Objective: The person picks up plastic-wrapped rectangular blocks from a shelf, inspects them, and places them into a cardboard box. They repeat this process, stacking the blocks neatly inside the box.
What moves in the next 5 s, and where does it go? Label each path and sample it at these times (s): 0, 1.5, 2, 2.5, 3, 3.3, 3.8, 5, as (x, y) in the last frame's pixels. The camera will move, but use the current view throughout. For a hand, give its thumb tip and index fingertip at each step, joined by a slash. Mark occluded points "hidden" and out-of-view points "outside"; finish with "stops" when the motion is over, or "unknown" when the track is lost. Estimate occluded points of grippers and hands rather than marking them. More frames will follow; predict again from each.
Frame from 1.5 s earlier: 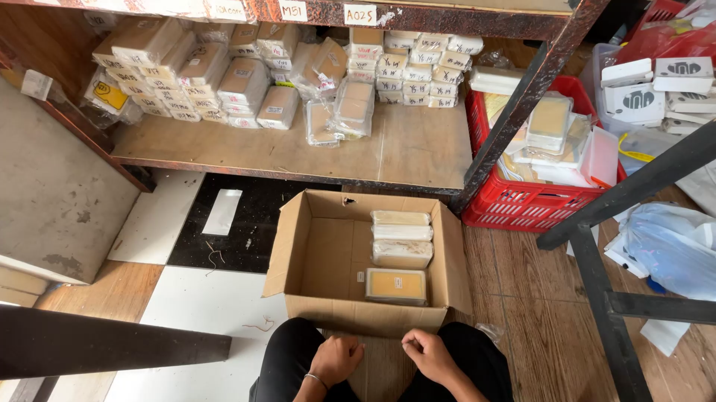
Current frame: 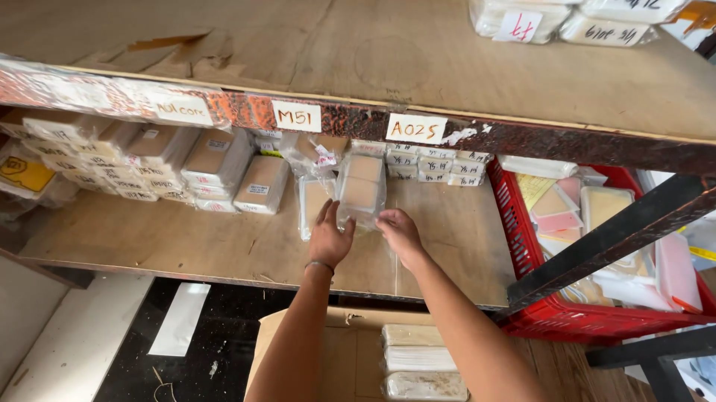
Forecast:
tan block in loose plastic bag: (361, 186) (367, 187) (378, 195) (374, 272) (379, 373) outside outside outside
left hand: (352, 221)/(337, 203) (361, 197)/(351, 206) (367, 224)/(357, 215) (383, 329)/(370, 310) outside outside outside outside
right hand: (376, 221)/(381, 215) (383, 197)/(391, 196) (386, 223)/(397, 216) (400, 325)/(412, 318) outside outside outside outside

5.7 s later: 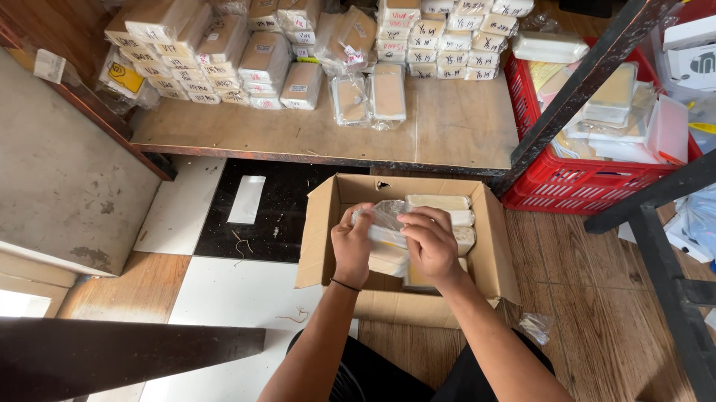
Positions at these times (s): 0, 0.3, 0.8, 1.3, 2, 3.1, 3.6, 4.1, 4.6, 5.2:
tan block in loose plastic bag: (387, 240) (387, 244) (394, 252) (396, 256) (397, 261) (395, 269) (399, 268) (402, 259) (395, 259) (400, 249)
left hand: (368, 213)/(372, 209) (369, 217)/(376, 210) (372, 208)/(383, 210) (365, 218)/(371, 196) (383, 231)/(381, 235) (359, 214)/(377, 210) (359, 223)/(365, 214) (392, 239)/(384, 206) (395, 231)/(401, 211) (361, 236)/(381, 233)
right hand: (403, 222)/(397, 231) (405, 230)/(394, 232) (405, 230)/(417, 209) (409, 225)/(419, 203) (403, 223)/(416, 206) (418, 216)/(414, 212) (423, 217)/(418, 213) (434, 215)/(436, 212) (432, 226)/(440, 212) (444, 237)/(452, 226)

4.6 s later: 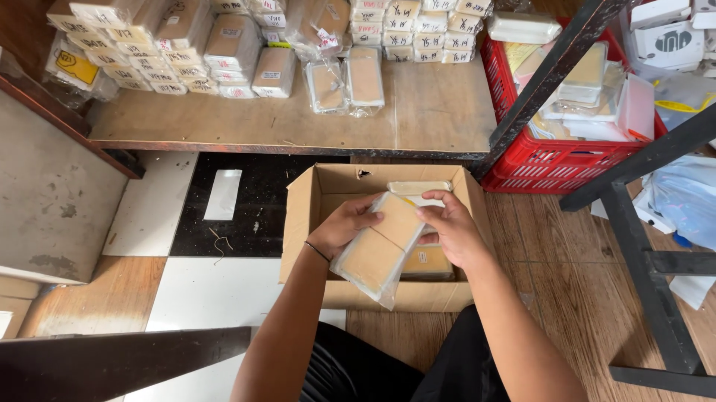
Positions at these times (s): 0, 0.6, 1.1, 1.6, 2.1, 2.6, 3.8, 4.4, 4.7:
tan block in loose plastic bag: (380, 246) (385, 234) (393, 248) (413, 247) (422, 248) (421, 260) stops
left hand: (380, 217)/(385, 195) (345, 223)/(365, 219) (358, 231)/(374, 227) (384, 214)/(395, 226) (402, 217)/(406, 233) (408, 250)/(400, 251) (412, 255)/(398, 247) (409, 265)/(397, 247) (406, 268)/(402, 250)
right hand: (418, 210)/(425, 195) (430, 221)/(437, 209) (419, 234)/(404, 210) (434, 245)/(423, 223) (440, 243)/(430, 229) (439, 261)/(429, 251) (435, 259)/(426, 242) (432, 260)/(429, 243) (431, 267)/(427, 245)

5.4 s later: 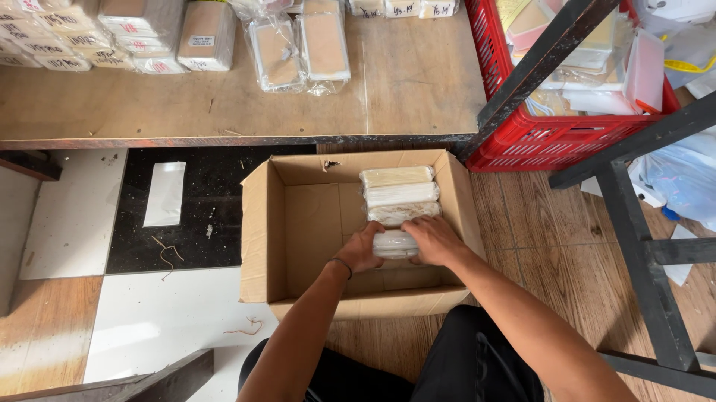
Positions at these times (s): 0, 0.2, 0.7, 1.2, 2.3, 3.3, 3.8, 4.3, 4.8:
tan plastic-wrapped block with white label: (324, 46) (324, 46) (324, 46) (324, 46) (324, 46) (324, 46) (324, 46) (323, 28) (328, 44)
left hand: (380, 261)/(379, 233) (379, 259)/(380, 233) (376, 260)/(379, 240) (384, 262)/(379, 241) (315, 246)/(287, 203) (309, 152)/(275, 103) (320, 62)/(291, 24) (325, 51)/(304, 30) (332, 71)/(319, 60)
right hand: (413, 260)/(408, 233) (409, 257)/(405, 230) (414, 253)/(406, 227) (417, 256)/(408, 227) (363, 249)/(366, 217) (332, 144)/(337, 105) (324, 63)/(331, 28) (324, 56)/(326, 29) (338, 62)/(333, 41)

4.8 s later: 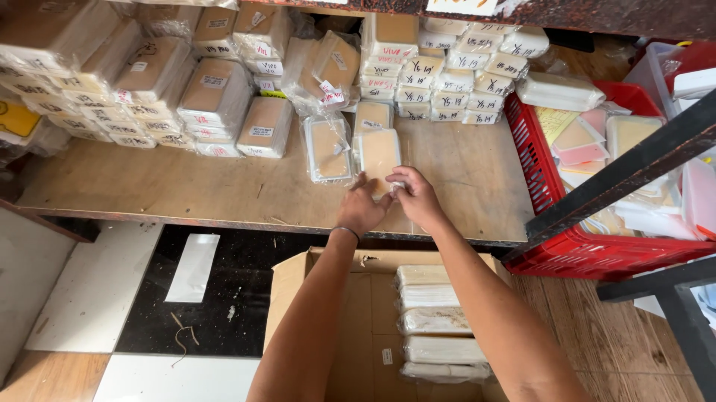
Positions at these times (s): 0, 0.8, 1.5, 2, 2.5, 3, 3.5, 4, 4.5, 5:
tan plastic-wrapped block with white label: (379, 159) (394, 236) (379, 287) (373, 291) (373, 293) (374, 293) (373, 298) (373, 300) (365, 295) (363, 294)
left hand: (391, 197)/(377, 183) (402, 318)/(366, 279) (387, 362)/(373, 333) (378, 373)/(367, 345) (376, 375)/(367, 345) (374, 371)/(366, 345) (373, 373)/(365, 347) (373, 382)/(365, 363) (363, 376)/(355, 356) (355, 363)/(351, 345)
right hand: (397, 189)/(394, 170) (428, 316)/(429, 293) (423, 396)/(419, 382) (425, 386)/(433, 364) (419, 385)/(423, 362) (419, 372)/(416, 370) (406, 401)/(404, 369) (408, 394)/(412, 355) (412, 384)/(415, 352) outside/(418, 353)

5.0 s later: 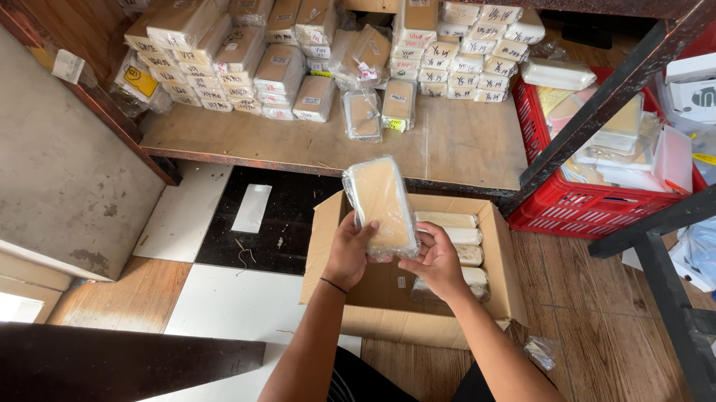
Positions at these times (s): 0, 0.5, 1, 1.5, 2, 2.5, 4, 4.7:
tan plastic-wrapped block with white label: (380, 208) (391, 208) (392, 210) (380, 209) (383, 213) (394, 228) (448, 276) (448, 275)
left hand: (374, 221)/(371, 214) (407, 260)/(388, 213) (405, 251)/(382, 218) (391, 233)/(374, 221) (398, 231)/(379, 225) (370, 234)/(354, 222) (422, 287)/(425, 281) (422, 286)/(426, 287)
right hand: (398, 266)/(417, 222) (406, 242)/(425, 217) (406, 244)/(424, 221) (403, 252)/(399, 244) (401, 254)/(400, 234) (425, 241)/(439, 213) (479, 293)/(462, 270) (477, 286)/(461, 273)

